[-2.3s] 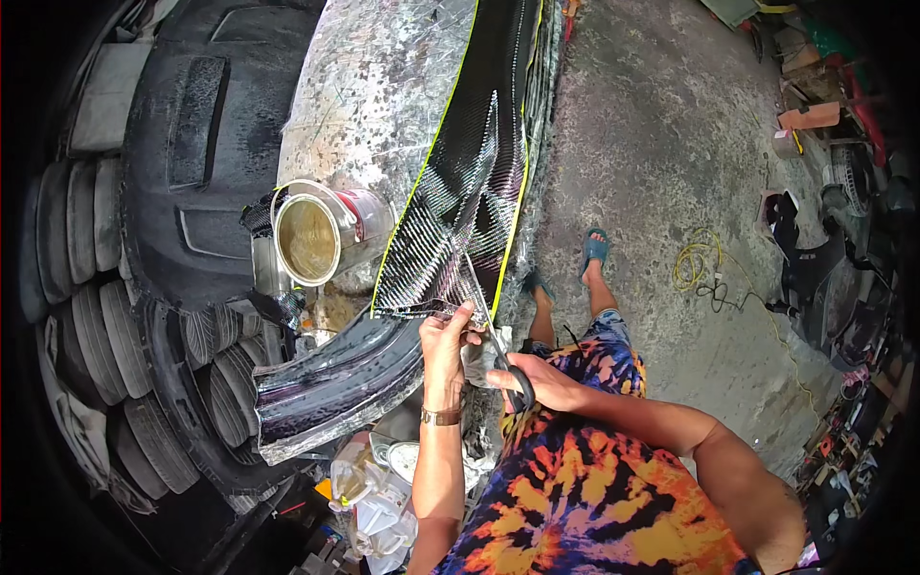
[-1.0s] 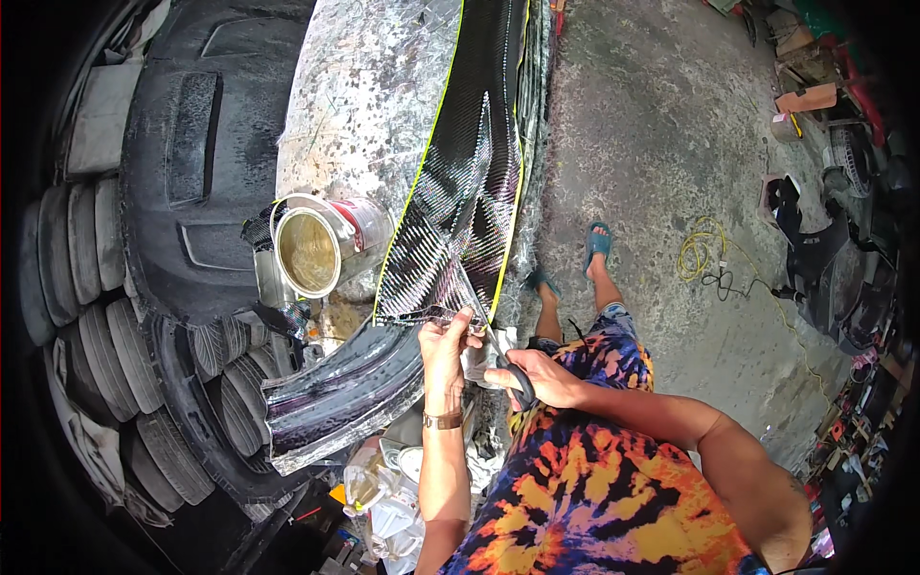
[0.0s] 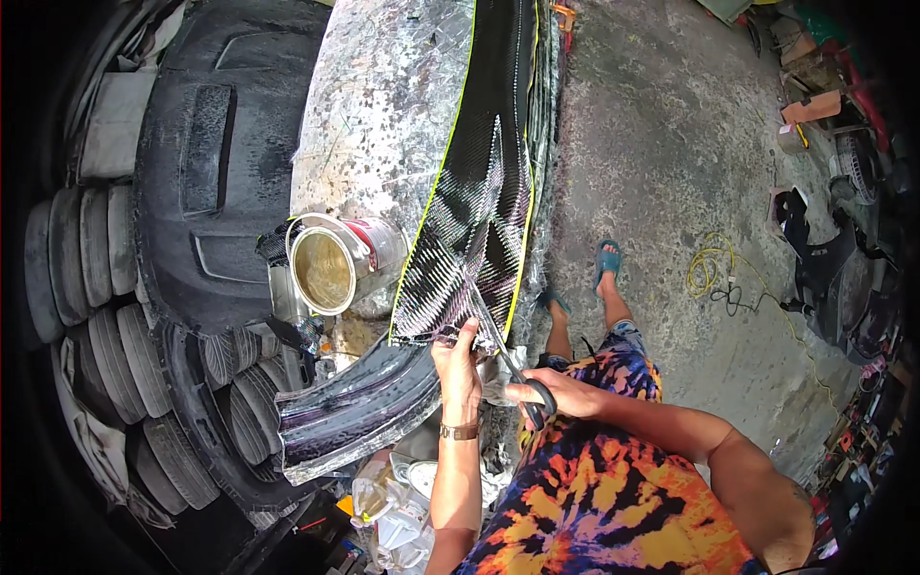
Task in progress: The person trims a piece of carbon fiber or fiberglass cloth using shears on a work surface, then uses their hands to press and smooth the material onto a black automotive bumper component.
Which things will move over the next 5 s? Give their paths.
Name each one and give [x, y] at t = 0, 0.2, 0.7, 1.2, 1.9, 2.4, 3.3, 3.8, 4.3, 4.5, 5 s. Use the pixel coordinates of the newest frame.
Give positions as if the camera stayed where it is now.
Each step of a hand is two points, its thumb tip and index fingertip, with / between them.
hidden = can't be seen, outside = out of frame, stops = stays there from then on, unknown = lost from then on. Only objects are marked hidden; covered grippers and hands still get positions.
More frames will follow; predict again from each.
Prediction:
left hand: [474, 320]/[467, 319] [474, 319]/[467, 318] [475, 321]/[471, 319] [475, 318]/[470, 317] [476, 320]/[470, 315] [478, 320]/[471, 317] [453, 314]/[436, 304] [468, 324]/[434, 304] stops
right hand: [508, 390]/[522, 402] [505, 377]/[515, 397] [505, 375]/[518, 396] [511, 380]/[527, 404] [507, 371]/[518, 394] [502, 365]/[515, 388] [508, 374]/[520, 396] [502, 368]/[513, 390] [496, 371]/[508, 393] [494, 372]/[509, 393] [501, 368]/[512, 393]

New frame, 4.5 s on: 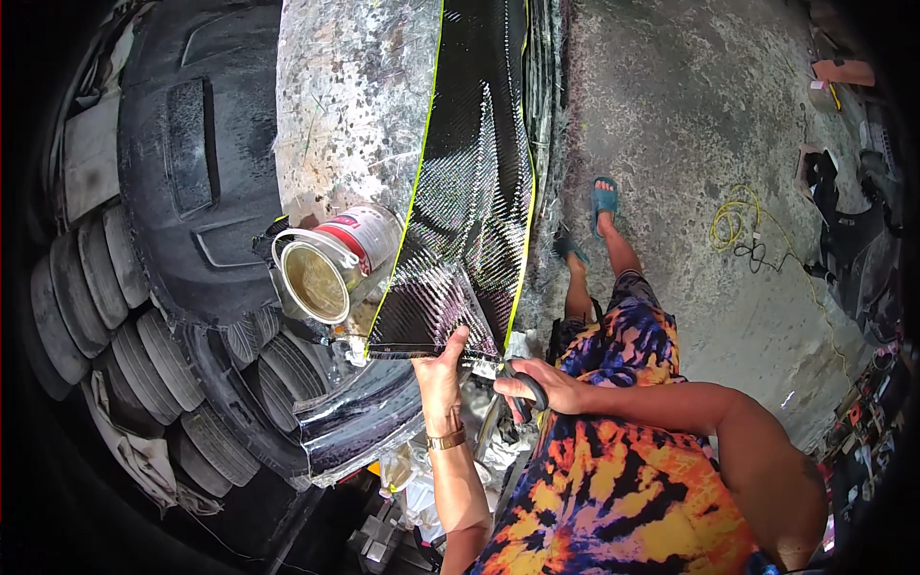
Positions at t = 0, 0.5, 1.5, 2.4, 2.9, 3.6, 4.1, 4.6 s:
large black-handled shears: [503, 361] [505, 360] [504, 354] [504, 350] [504, 345] stops
right hand: [496, 384]/[514, 396] [502, 383]/[516, 399] [497, 373]/[522, 388] [496, 371]/[510, 383] [494, 367]/[506, 376] [497, 372]/[511, 376] [498, 365]/[511, 372] [510, 363]/[524, 372]

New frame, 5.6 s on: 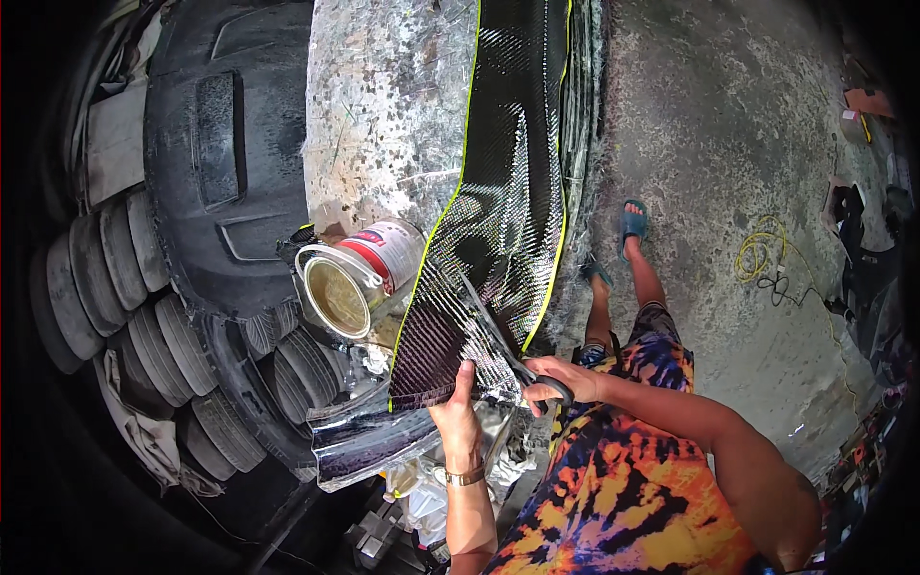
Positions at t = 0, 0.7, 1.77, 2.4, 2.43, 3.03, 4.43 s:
large black-handled shears: [516, 365] [513, 364] [619, 326] [482, 350] [482, 350] [536, 316] [522, 359]
long yellow-edged carbon fiber cloth: [510, 190] [506, 192] [515, 152] [524, 144] [523, 145] [514, 151] [516, 180]
left hand: [468, 363]/[447, 348] [470, 366]/[443, 347] [482, 358]/[463, 336] [416, 373]/[448, 326] [416, 373]/[447, 327] [398, 395]/[438, 334] [477, 358]/[450, 343]
right hand: [522, 395]/[526, 394] [514, 393]/[520, 396] [650, 397]/[644, 380] [538, 354]/[507, 330] [536, 353]/[505, 329] [542, 368]/[551, 325] [535, 396]/[543, 399]

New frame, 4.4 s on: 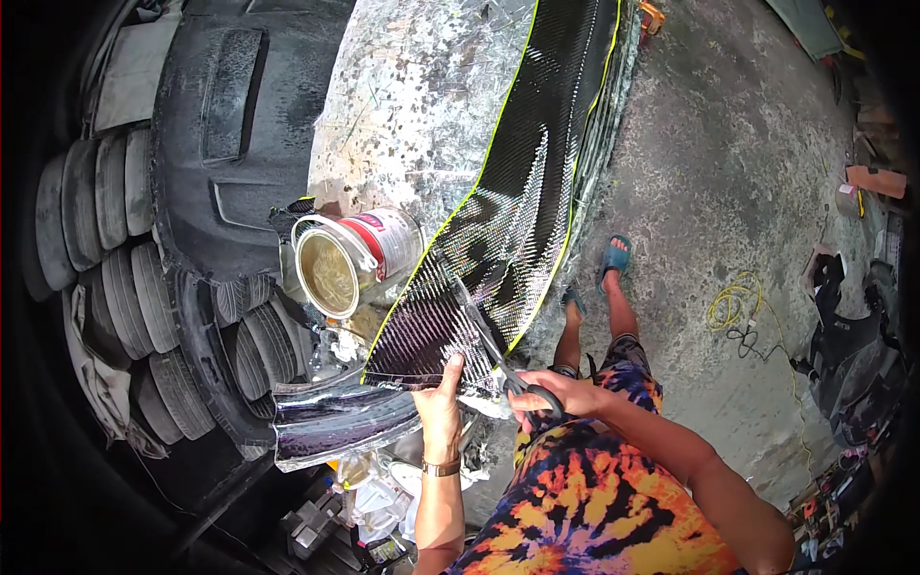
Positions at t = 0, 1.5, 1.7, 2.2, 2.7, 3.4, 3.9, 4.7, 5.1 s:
large black-handled shears: [502, 365] [493, 357] [490, 355] [489, 358] [491, 358] [508, 355] [516, 347] [508, 364] [510, 363]
long yellow-edged carbon fiber cloth: [525, 194] [521, 194] [521, 193] [521, 196] [522, 193] [535, 160] [538, 150] [527, 190] [526, 186]
left hand: [458, 358]/[432, 339] [458, 361]/[434, 342] [458, 362]/[430, 340] [455, 361]/[429, 341] [445, 360]/[425, 339] [351, 367]/[392, 339] [399, 363]/[410, 325] [417, 389]/[418, 381] [416, 313]/[393, 293]
right hand: [511, 401]/[516, 407] [493, 387]/[496, 391] [489, 379]/[492, 385] [491, 386]/[499, 390] [492, 390]/[498, 392] [516, 387]/[512, 389] [526, 374]/[522, 375] [519, 395]/[522, 393] [520, 393]/[521, 392]

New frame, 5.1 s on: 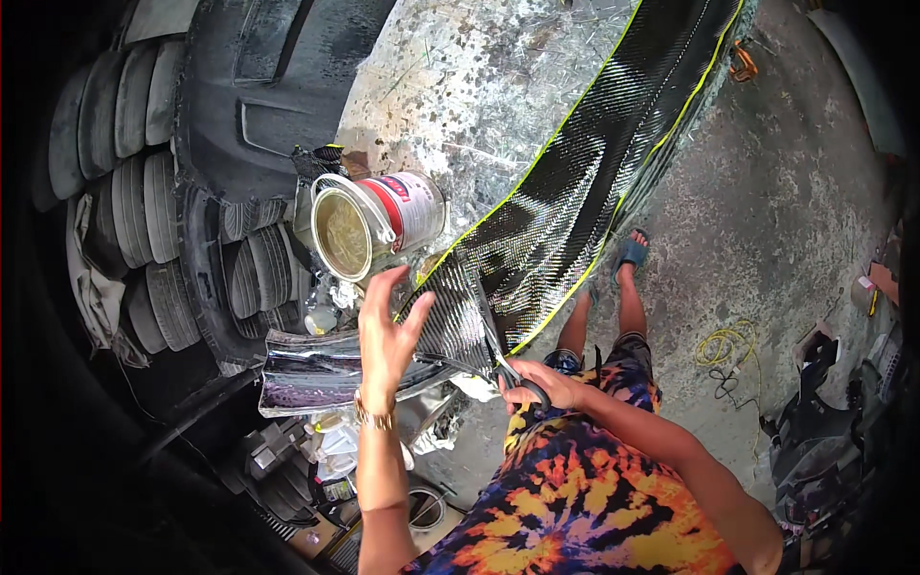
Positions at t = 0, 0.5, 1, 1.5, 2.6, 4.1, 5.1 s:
large black-handled shears: [502, 362] [500, 360] [495, 355] [495, 357] [497, 356] [493, 344] [489, 336]
left hand: [423, 298]/[405, 273] [466, 305]/[466, 297] [466, 308]/[467, 297] [469, 307]/[467, 292] [466, 298]/[467, 290] [458, 276]/[458, 278] [460, 282]/[459, 283]
right hand: [505, 394]/[505, 391] [503, 394]/[504, 389] [494, 388]/[498, 387] [493, 390]/[501, 388] [492, 383]/[500, 383] [487, 374]/[495, 375] [479, 362]/[496, 366]

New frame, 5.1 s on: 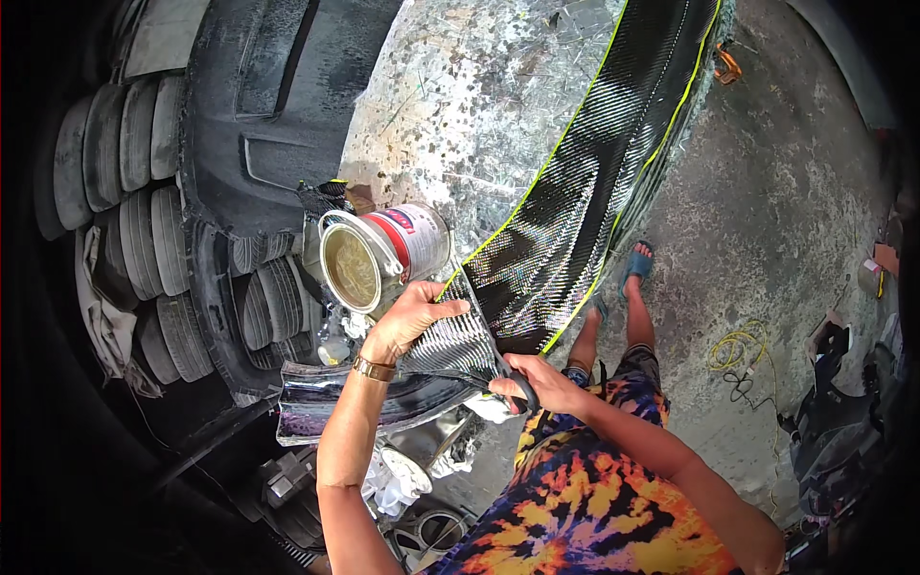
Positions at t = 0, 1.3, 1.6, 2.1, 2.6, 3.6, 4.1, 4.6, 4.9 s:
large black-handled shears: [499, 358] [497, 349] [496, 345] [495, 340] [498, 340] [487, 317] [501, 350] [607, 397] [713, 316]
long yellow-edged carbon fiber cloth: [565, 208] [572, 205] [573, 201] [573, 195] [573, 195] [580, 186] [592, 202] stops
small carbon fiber offcut: hidden hidden hidden hidden hidden hidden [436, 360] [505, 463] [661, 390]
left hand: [468, 308]/[467, 309] [464, 291]/[453, 300] [466, 291]/[452, 302] [462, 290]/[460, 292] [461, 287]/[462, 290] [460, 284]/[464, 284] [424, 341]/[423, 340] [506, 437]/[502, 434] [699, 324]/[690, 320]
right hand: [490, 384]/[507, 387] [487, 374]/[503, 377] [486, 375]/[503, 377] [486, 371]/[503, 372] [488, 371]/[504, 371] [479, 356]/[502, 357] [506, 397]/[510, 390] [574, 438]/[576, 396] [670, 377]/[680, 329]

